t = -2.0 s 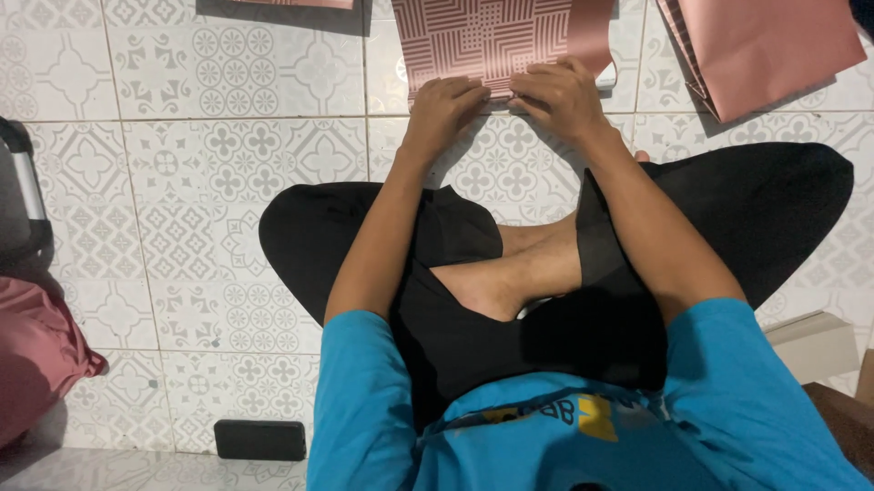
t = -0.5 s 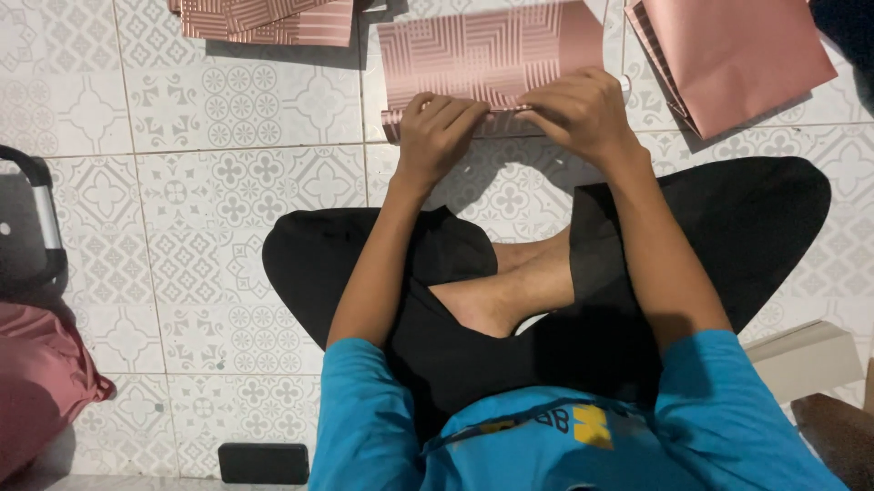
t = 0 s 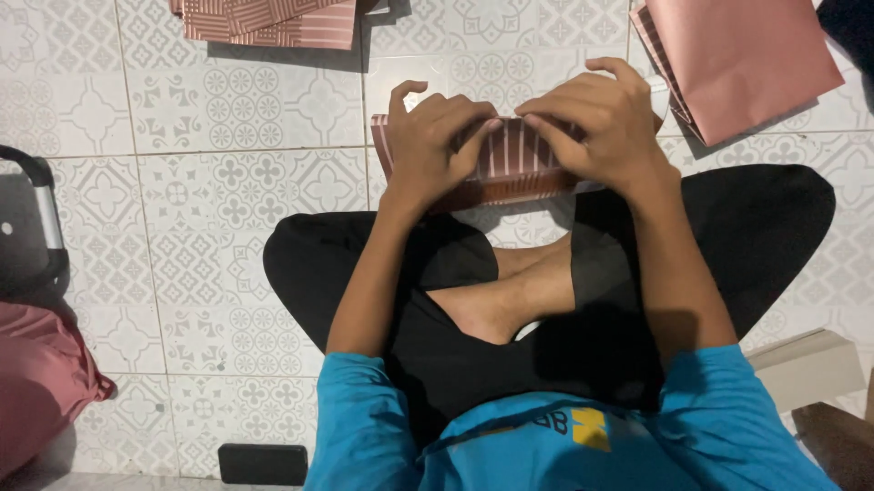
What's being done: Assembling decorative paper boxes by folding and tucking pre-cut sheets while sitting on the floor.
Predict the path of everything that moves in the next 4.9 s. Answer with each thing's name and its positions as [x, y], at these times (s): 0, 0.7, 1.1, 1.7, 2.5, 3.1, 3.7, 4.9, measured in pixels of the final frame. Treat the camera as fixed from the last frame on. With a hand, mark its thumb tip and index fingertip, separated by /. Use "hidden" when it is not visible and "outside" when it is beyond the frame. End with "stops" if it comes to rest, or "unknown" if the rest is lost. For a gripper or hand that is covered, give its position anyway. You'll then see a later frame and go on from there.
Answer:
pink patterned paper box sheet: [511, 153] [511, 123] [520, 111] [521, 117] [490, 113] [474, 124] [482, 43] [470, 80]
left hand: [494, 120]/[494, 118] [430, 123]/[412, 93] [433, 122]/[415, 86] [416, 109]/[410, 113] [341, 95]/[338, 91] [340, 106]/[329, 104] [366, 95]/[379, 94] [431, 167]/[433, 143]
right hand: [532, 113]/[529, 116] [553, 81]/[555, 88] [572, 78]/[577, 81] [560, 109]/[574, 90] [581, 116]/[608, 78] [594, 97]/[602, 88] [600, 73]/[597, 87] [560, 107]/[548, 95]

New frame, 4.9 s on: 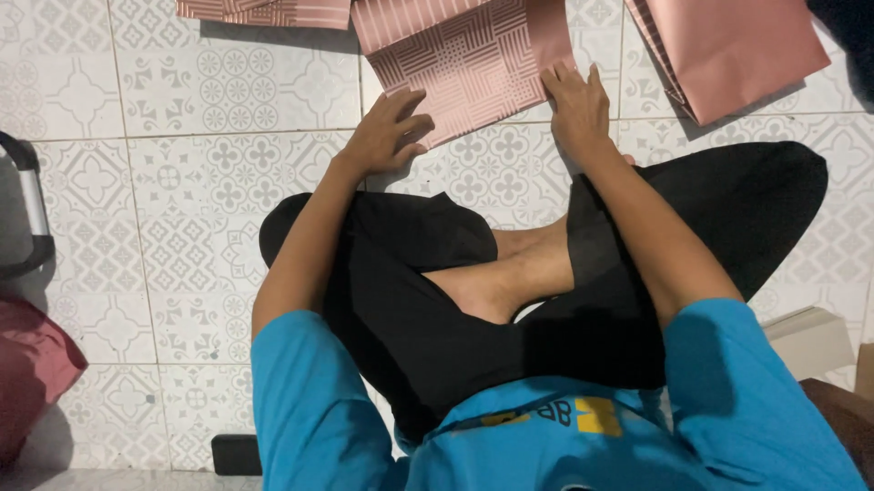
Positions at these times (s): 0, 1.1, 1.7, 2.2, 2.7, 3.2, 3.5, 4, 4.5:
pink patterned paper box sheet: [467, 57] [464, 65] [464, 63] [463, 59] [456, 50] [464, 48] [480, 49] [492, 55] [493, 58]
left hand: [427, 148]/[428, 123] [432, 153]/[432, 110] [433, 158]/[430, 111] [428, 157]/[429, 108] [430, 154]/[430, 108] [401, 145]/[428, 103] [462, 123]/[451, 100] [484, 136]/[472, 108] [477, 135]/[474, 110]
right hand: [559, 87]/[547, 74] [525, 95]/[510, 69] [430, 148]/[432, 96] [533, 93]/[599, 12] [582, 66]/[596, 20] [479, 133]/[462, 104] [477, 147]/[467, 114] [485, 56]/[496, 17] [493, 9]/outside

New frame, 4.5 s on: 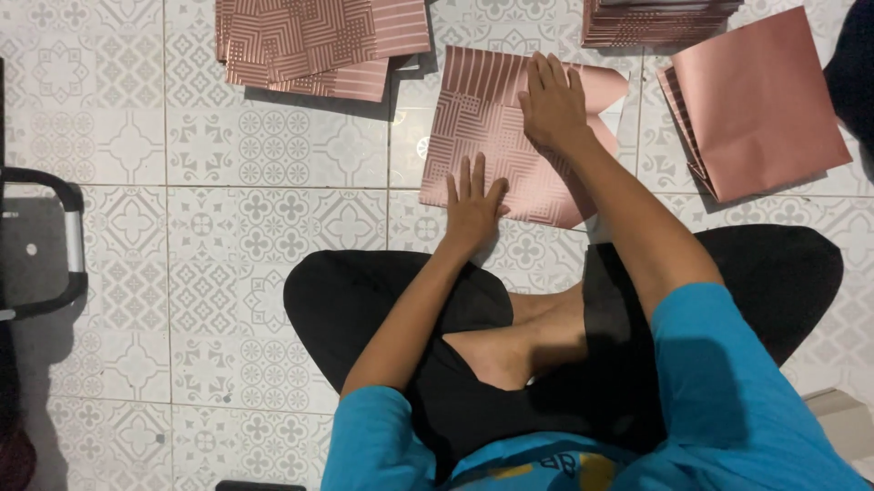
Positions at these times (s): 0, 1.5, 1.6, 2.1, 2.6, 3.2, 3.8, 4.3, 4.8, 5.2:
pink patterned paper box sheet: [519, 136] [472, 149] [471, 141] [471, 148] [472, 145] [475, 146] [478, 147] [508, 135] [524, 124] [519, 134]
left hand: [501, 205]/[499, 181] [526, 166]/[514, 129] [527, 165]/[514, 128] [523, 162]/[507, 123] [522, 159]/[509, 120] [502, 153]/[488, 116] [426, 177]/[413, 169] [460, 166]/[461, 160] [458, 152]/[460, 150] [464, 156]/[459, 139]
right hand: [522, 95]/[533, 60] [530, 164]/[542, 131] [529, 149]/[541, 115] [535, 92]/[540, 44] [552, 192]/[541, 130] [560, 241]/[545, 164] [542, 174]/[548, 162] [555, 147]/[549, 143] [575, 138]/[574, 133] [568, 141]/[587, 117]

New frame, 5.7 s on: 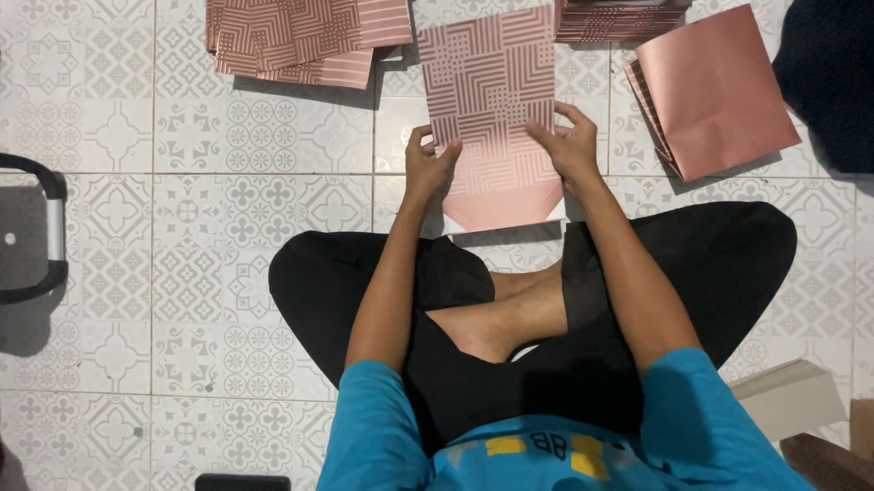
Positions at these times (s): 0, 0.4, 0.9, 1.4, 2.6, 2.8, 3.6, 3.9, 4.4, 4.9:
pink patterned paper box sheet: [493, 120] [504, 129] [508, 133] [504, 120] [510, 122] [504, 123] [499, 116] [501, 114] [486, 122] [483, 124]
left hand: [461, 142]/[442, 129] [468, 160]/[447, 144] [464, 157]/[458, 154] [474, 159]/[470, 149] [467, 163]/[463, 159] [464, 160]/[460, 157] [454, 144]/[461, 121] [456, 145]/[461, 121] [442, 150]/[447, 146] [500, 169]/[496, 136]
right hand: [528, 124]/[547, 104] [527, 139]/[532, 120] [466, 175]/[462, 154] [480, 154]/[466, 120] [472, 109]/[456, 65] [479, 103]/[451, 56] [465, 167]/[459, 107] [482, 216]/[465, 157] [506, 181]/[519, 144] [499, 159]/[506, 137]

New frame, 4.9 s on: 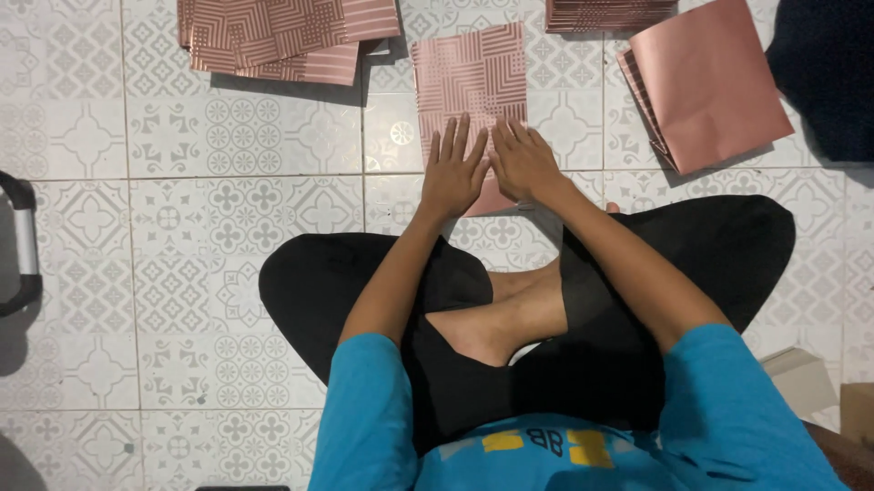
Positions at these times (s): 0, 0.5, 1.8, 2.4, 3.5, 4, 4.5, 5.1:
pink patterned paper box sheet: [472, 117] [472, 123] [468, 120] [476, 89] [492, 84] [472, 125] [468, 137] [513, 135]
left hand: [491, 162]/[485, 129] [486, 160]/[482, 125] [469, 153]/[443, 123] [430, 143]/[421, 118] [387, 131]/[386, 66] [462, 123]/[394, 49] [519, 224]/[498, 117] [479, 210]/[474, 208]
right hand: [490, 152]/[496, 130] [481, 79]/[487, 51] [503, 221]/[493, 154] [532, 128]/[531, 113] [593, 132]/[552, 86] [521, 153]/[535, 178] [490, 209]/[507, 165] [526, 211]/[517, 187]

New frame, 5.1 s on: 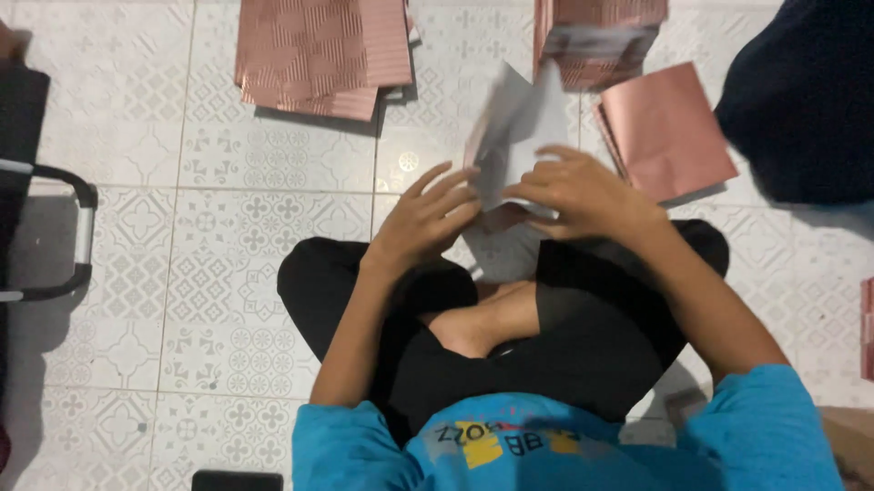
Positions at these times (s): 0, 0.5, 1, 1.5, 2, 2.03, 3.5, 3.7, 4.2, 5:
pink patterned paper box sheet: [511, 147] [509, 164] [500, 164] [512, 164] [525, 148] [525, 148] [521, 142] [507, 141] [502, 141] [500, 118]
left hand: [483, 207]/[479, 205] [486, 221]/[487, 206] [469, 214]/[458, 199] [469, 196]/[489, 182] [502, 201]/[507, 177] [500, 199]/[508, 176] [501, 207]/[503, 203] [504, 206]/[492, 209] [480, 176]/[490, 140] [486, 170]/[487, 168]
right hand: [523, 212]/[515, 191] [534, 233]/[513, 226] [537, 229]/[542, 210] [539, 191]/[520, 161] [544, 180]/[543, 172] [545, 181]/[543, 172] [525, 207]/[524, 204] [534, 197]/[526, 193] [542, 200]/[532, 185] [501, 181]/[507, 162]

